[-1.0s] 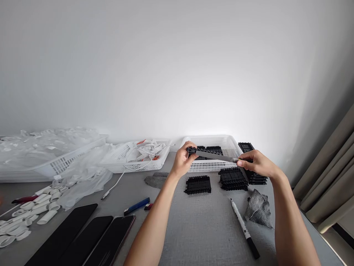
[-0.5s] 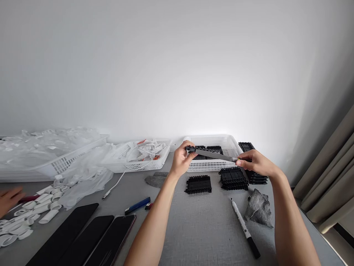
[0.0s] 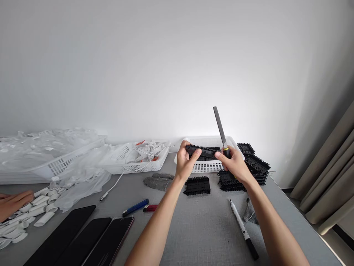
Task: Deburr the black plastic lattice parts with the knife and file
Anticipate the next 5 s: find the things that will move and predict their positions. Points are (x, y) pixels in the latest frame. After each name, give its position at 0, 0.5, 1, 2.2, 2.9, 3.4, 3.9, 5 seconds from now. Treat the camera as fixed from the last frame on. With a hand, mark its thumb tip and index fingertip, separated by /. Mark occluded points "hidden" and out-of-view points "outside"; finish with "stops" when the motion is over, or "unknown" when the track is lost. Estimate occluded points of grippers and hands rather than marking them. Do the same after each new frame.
black plastic lattice part: (201, 153) (206, 149) (208, 145) (192, 149) (196, 151) (196, 151) (197, 151) (199, 151)
metal file with yellow-black handle: (223, 139) (228, 144) (233, 142) (288, 224) stops
gray wiping cloth: (250, 211) (250, 211) (250, 211) (250, 211) (250, 211) (249, 208) (244, 207) (210, 150)
left hand: (200, 148)/(192, 151) (203, 155)/(198, 155) (205, 153)/(199, 140) (183, 142)/(185, 145) (187, 144)/(189, 146) (187, 146)/(191, 144) (185, 146)/(191, 142) (188, 142)/(199, 142)
right hand: (216, 153)/(223, 156) (222, 149)/(226, 153) (222, 149)/(228, 151) (296, 235)/(295, 234) (286, 221)/(290, 217) (260, 207)/(257, 200) (257, 205)/(254, 202) (213, 152)/(214, 152)

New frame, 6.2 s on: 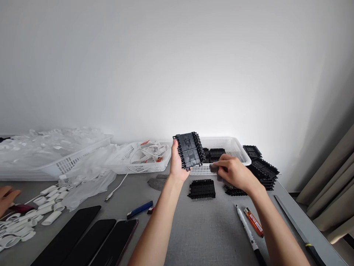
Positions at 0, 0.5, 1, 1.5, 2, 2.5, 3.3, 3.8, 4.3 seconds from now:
black plastic lattice part: (189, 150) (201, 155) (201, 155) (206, 156) (198, 152) (206, 155) (208, 157) (197, 151) (210, 158)
gray wiping cloth: (215, 167) (217, 148) (220, 149) (214, 150) (207, 161) (214, 149) (225, 144) (209, 156) (224, 145)
left hand: (177, 138)/(190, 138) (191, 141)/(202, 143) (195, 144)/(202, 144) (204, 147)/(208, 152) (190, 143)/(195, 145) (197, 145)/(207, 145) (196, 145)/(203, 143) (190, 142)/(202, 144) (201, 148)/(207, 145)
right hand: (219, 166)/(210, 164) (217, 161)/(210, 149) (223, 158)/(217, 148) (215, 164)/(208, 152) (211, 170)/(203, 170) (216, 163)/(208, 148) (229, 159)/(220, 144) (210, 170)/(204, 158) (228, 159)/(221, 142)

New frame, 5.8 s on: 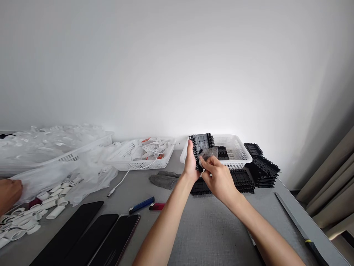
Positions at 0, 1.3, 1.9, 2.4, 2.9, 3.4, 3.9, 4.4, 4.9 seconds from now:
black plastic lattice part: (202, 149) hidden (200, 155) (203, 155) (201, 154) (189, 149) (211, 159) (203, 154) (196, 148)
gray wiping cloth: (209, 155) (227, 146) (213, 151) (227, 145) (214, 149) (218, 155) (225, 142) (215, 147) (201, 155)
right hand: (209, 170)/(198, 158) (233, 151)/(225, 142) (220, 162)/(208, 154) (233, 149)/(226, 140) (219, 159)/(209, 149) (222, 155)/(215, 151) (220, 156)/(214, 140) (212, 163)/(202, 149) (206, 170)/(193, 163)

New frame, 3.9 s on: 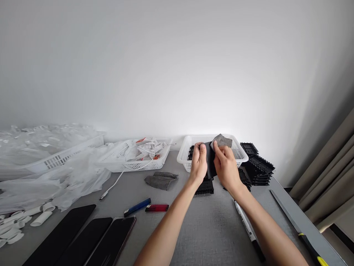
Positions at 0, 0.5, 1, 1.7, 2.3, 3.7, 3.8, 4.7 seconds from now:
black plastic lattice part: (209, 159) (201, 154) (193, 148) (206, 148) (203, 148) (205, 151) (206, 153) (210, 160)
gray wiping cloth: (222, 142) (213, 147) (198, 155) (229, 144) (215, 146) (224, 153) (225, 148) (215, 149)
left hand: (202, 145)/(206, 148) (181, 140)/(198, 141) (171, 137)/(189, 137) (210, 152)/(205, 148) (204, 156)/(207, 158) (187, 140)/(209, 138) (187, 141)/(210, 139) (198, 148)/(219, 148)
right hand: (217, 156)/(211, 140) (210, 163)/(199, 148) (204, 170)/(190, 164) (234, 146)/(229, 138) (211, 161)/(203, 151) (222, 149)/(216, 144) (228, 145)/(223, 142) (211, 158)/(203, 151)

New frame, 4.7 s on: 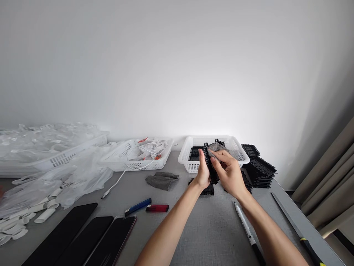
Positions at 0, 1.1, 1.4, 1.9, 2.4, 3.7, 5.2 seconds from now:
black plastic lattice part: (211, 161) (205, 153) (205, 155) (205, 155) (209, 164) (207, 144) (218, 147)
gray wiping cloth: (216, 149) (265, 172) (264, 192) (260, 204) stops
white marker with black cap: (248, 233) (248, 233) (248, 233) (241, 217) (253, 166) (245, 147) (247, 148)
left hand: (199, 148)/(220, 149) (187, 140)/(207, 140) (189, 139)/(207, 141) (189, 141)/(205, 143) (202, 142)/(212, 153) (201, 144)/(202, 146) (212, 151)/(211, 147)
right hand: (212, 159)/(204, 151) (262, 169)/(258, 169) (266, 186)/(260, 185) (248, 228)/(243, 220) (249, 158)/(247, 159) (244, 144)/(242, 140) (225, 155)/(222, 161)

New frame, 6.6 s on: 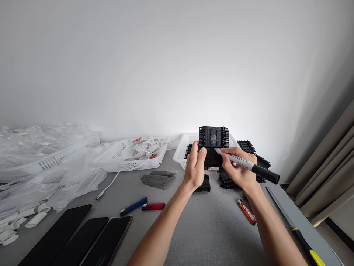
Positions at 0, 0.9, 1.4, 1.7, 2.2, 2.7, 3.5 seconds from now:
black plastic lattice part: (213, 146) (222, 152) (220, 149) (211, 144) (213, 147) (198, 175) (195, 135)
white marker with black cap: (247, 165) (252, 163) (272, 159) (271, 160) (264, 205) (267, 216) hidden
left hand: (205, 147)/(209, 144) (214, 155)/(217, 151) (212, 151)/(213, 148) (205, 146)/(206, 146) (205, 146)/(206, 146) (191, 167)/(191, 170) (192, 133)/(190, 135)
right hand: (223, 156)/(220, 154) (233, 147)/(230, 141) (254, 142)/(256, 135) (267, 160)/(272, 140) (267, 218)/(260, 204) (259, 207)/(254, 198) (201, 135)/(203, 138)

